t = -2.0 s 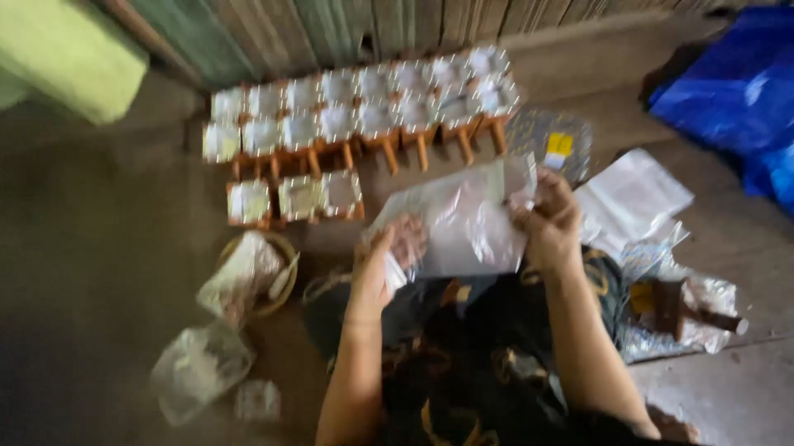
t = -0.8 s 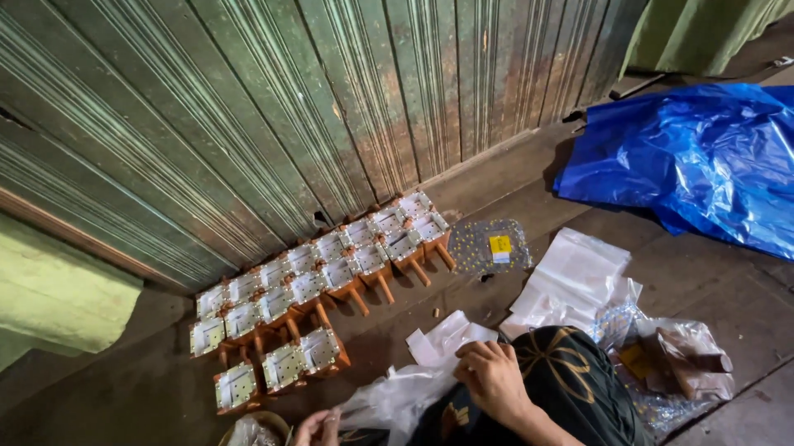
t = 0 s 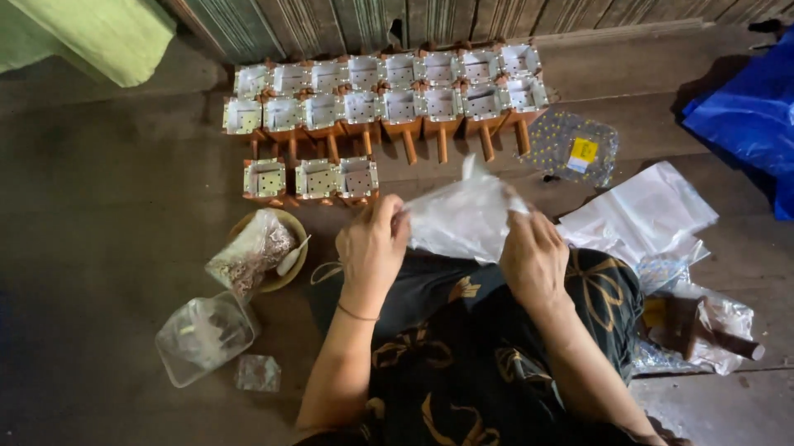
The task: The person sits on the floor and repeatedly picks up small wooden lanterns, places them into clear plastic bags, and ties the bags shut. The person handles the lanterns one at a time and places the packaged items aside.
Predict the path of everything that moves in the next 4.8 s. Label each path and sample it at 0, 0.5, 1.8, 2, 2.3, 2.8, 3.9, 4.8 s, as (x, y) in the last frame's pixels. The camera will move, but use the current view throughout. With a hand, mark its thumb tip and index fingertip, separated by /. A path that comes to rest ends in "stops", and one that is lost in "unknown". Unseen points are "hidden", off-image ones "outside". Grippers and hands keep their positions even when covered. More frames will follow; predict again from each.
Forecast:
wooden lantern with metal top: (359, 178) (359, 178) (502, 230) (497, 233) (499, 246) (508, 277) (453, 247) (471, 235)
clear plastic bag: (459, 219) (403, 243) (440, 243) (442, 243) (434, 228) (475, 221) (450, 242) (475, 236)
left hand: (405, 218)/(398, 211) (394, 281)/(398, 275) (400, 247)/(421, 226) (408, 231)/(425, 212) (417, 237)/(420, 199) (452, 253)/(481, 213) (438, 217)/(448, 227) (444, 229)/(433, 228)
right hand: (523, 223)/(506, 211) (435, 210)/(440, 204) (539, 215)/(538, 194) (515, 218)/(510, 207) (519, 239)/(515, 218) (508, 271)/(532, 197) (460, 250)/(470, 243) (518, 230)/(515, 227)

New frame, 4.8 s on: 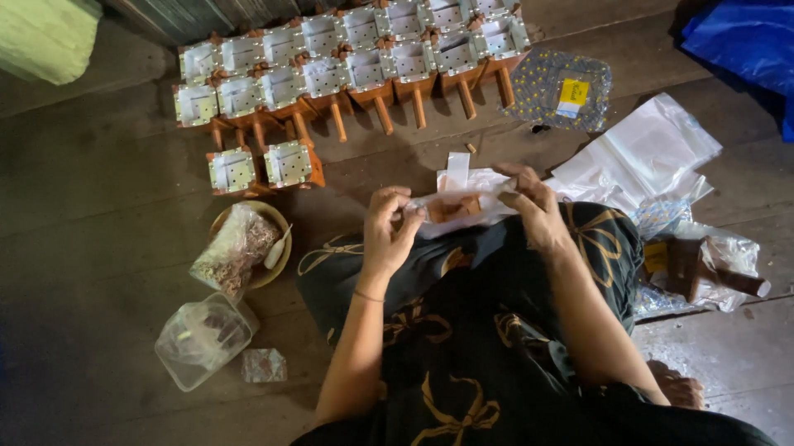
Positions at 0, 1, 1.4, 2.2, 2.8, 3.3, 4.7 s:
clear plastic bag: (459, 211) (453, 199) (459, 201) (451, 206) (451, 204) (448, 198) (442, 206)
left hand: (423, 209)/(412, 208) (436, 195)/(426, 177) (442, 217)/(442, 179) (431, 198)/(434, 182) (412, 206)/(418, 191) (426, 200)/(426, 199) (434, 196)/(433, 182)
right hand: (505, 197)/(501, 194) (445, 179)/(444, 176) (452, 191)/(448, 196) (455, 204)/(447, 201) (478, 204)/(478, 201) (469, 191)/(469, 191) (447, 198)/(448, 194)

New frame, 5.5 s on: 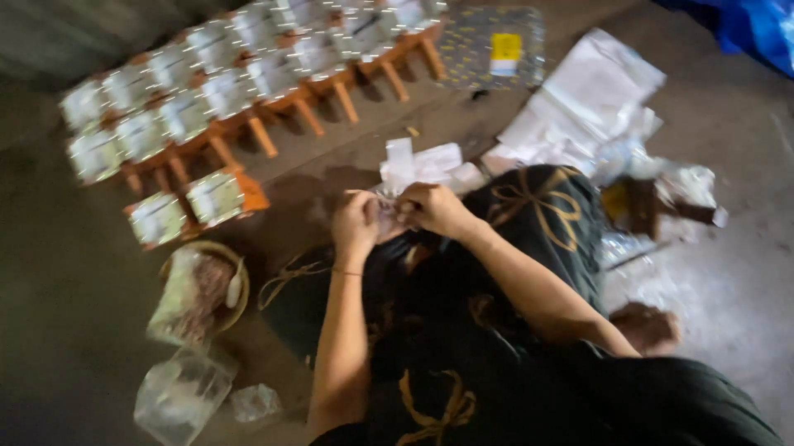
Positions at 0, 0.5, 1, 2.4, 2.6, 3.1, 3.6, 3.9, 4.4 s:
wooden lantern with metal top: (391, 221) (736, 220) hidden (672, 305) stops
clear plastic bag: (390, 214) (740, 209) hidden (690, 304) stops
clear plastic bag: hidden hidden hidden hidden hidden (475, 250) (433, 285) (479, 243) (411, 279)
pack of clear plastic bags: (426, 168) (429, 176) (400, 187) (418, 260) (416, 275) (430, 288) (385, 303) (418, 261) (365, 313)
left hand: (368, 200)/(371, 195) (420, 212)/(413, 194) (380, 196)/(385, 188) (388, 288)/(361, 264) (454, 300)/(433, 223) (406, 299)/(395, 254) (445, 302)/(406, 227) (422, 301)/(407, 263) (418, 339)/(361, 241)
right hand: (404, 216)/(399, 203) (767, 195)/(774, 206) unknown

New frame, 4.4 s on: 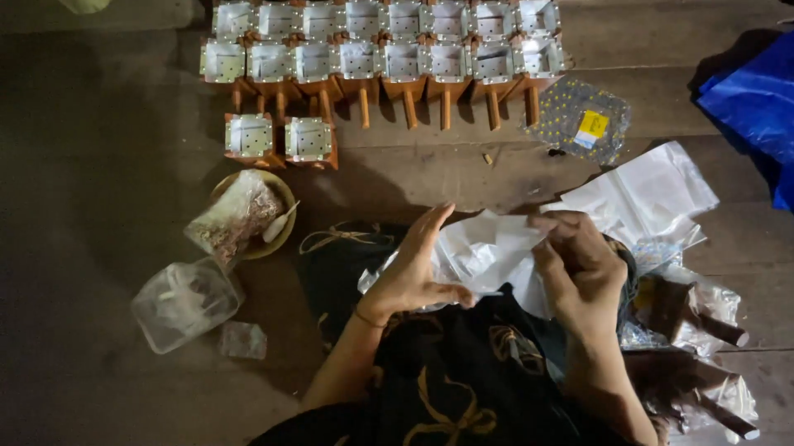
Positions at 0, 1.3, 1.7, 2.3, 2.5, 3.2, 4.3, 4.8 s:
clear plastic bag: (496, 251) (449, 235) (466, 232) (469, 238) (466, 221) (474, 211) (442, 212) (421, 233)
pack of clear plastic bags: (428, 273) (478, 267) (487, 261) (495, 262) (459, 273) (412, 289) (430, 274) (430, 274)
left hand: (474, 310)/(453, 209) (421, 267)/(422, 261) (439, 263)/(442, 257) (443, 266)/(445, 257) (436, 254)/(436, 244) (474, 315)/(476, 295) (438, 228)/(433, 227) (428, 244)/(424, 246)

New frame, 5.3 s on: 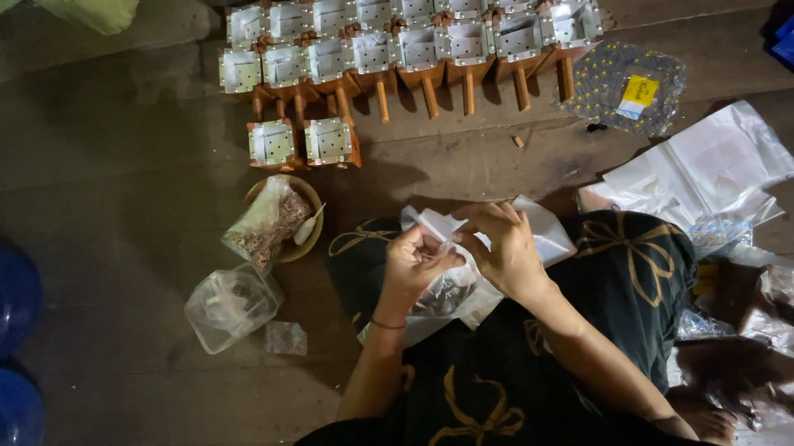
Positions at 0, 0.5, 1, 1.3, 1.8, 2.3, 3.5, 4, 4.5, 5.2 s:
wooden lantern with metal top: (330, 141) (330, 141) (330, 141) (330, 141) (330, 141) (329, 162) (553, 177) (626, 164) (485, 211) (451, 219)
clear plastic bag: (444, 235) (443, 217) (466, 216) (479, 192) (425, 217) (435, 231) (499, 208) (486, 200) (438, 209) (442, 207)
left hand: (462, 255)/(448, 243) (383, 215)/(376, 207) (434, 214)/(441, 208) (409, 200)/(416, 186) (425, 264)/(429, 256) (418, 260)/(430, 251) (469, 213)/(456, 216) (462, 206)/(458, 219) (421, 221)/(422, 228) (413, 206)/(412, 200)
right hand: (453, 235)/(459, 237) (512, 222)/(521, 222) (494, 211)/(494, 212) (561, 199)/(549, 186) (433, 187)/(426, 171) (357, 168)/(348, 165) (577, 204)/(584, 171) (620, 198)/(635, 191) (497, 230)/(504, 216) (489, 210)/(492, 212)

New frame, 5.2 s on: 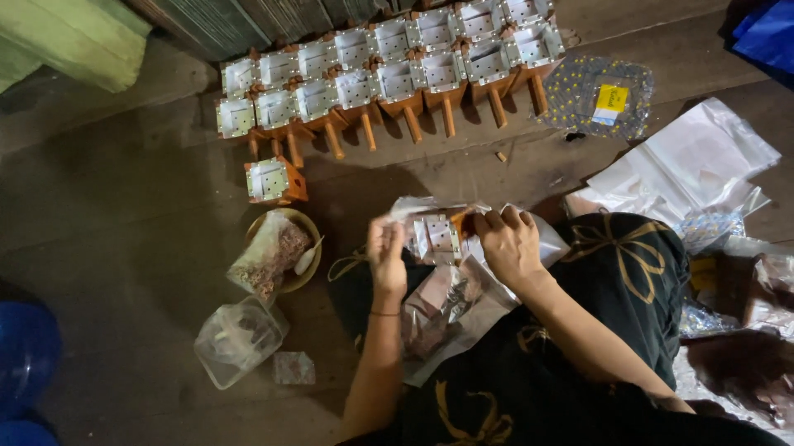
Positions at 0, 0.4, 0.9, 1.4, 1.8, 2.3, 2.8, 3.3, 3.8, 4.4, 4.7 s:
wooden lantern with metal top: (443, 237) (455, 218) (449, 212) (454, 196) (455, 192) (451, 208) (455, 202) (451, 217) (447, 222) stops
clear plastic bag: (432, 225) (450, 209) (443, 210) (458, 200) (454, 197) (448, 211) (453, 201) (450, 215) (444, 223) stops
left hand: (403, 227)/(402, 222) (423, 238)/(424, 236) (411, 218)/(414, 222) (421, 203)/(418, 203) (416, 183)/(420, 179) (426, 180)/(419, 170) (446, 199)/(441, 171) (439, 208)/(432, 184) (434, 213)/(430, 192) (434, 213)/(433, 190) (430, 210)/(431, 185)
right hand: (478, 225)/(481, 226) (485, 228)/(482, 230) (467, 221)/(485, 200) (508, 181)/(502, 184) (498, 142)/(491, 152) (451, 176)/(457, 172) (438, 195)/(439, 187) (453, 190)/(452, 186) (453, 209)/(445, 191) (446, 210)/(452, 211) (444, 220)/(446, 210)

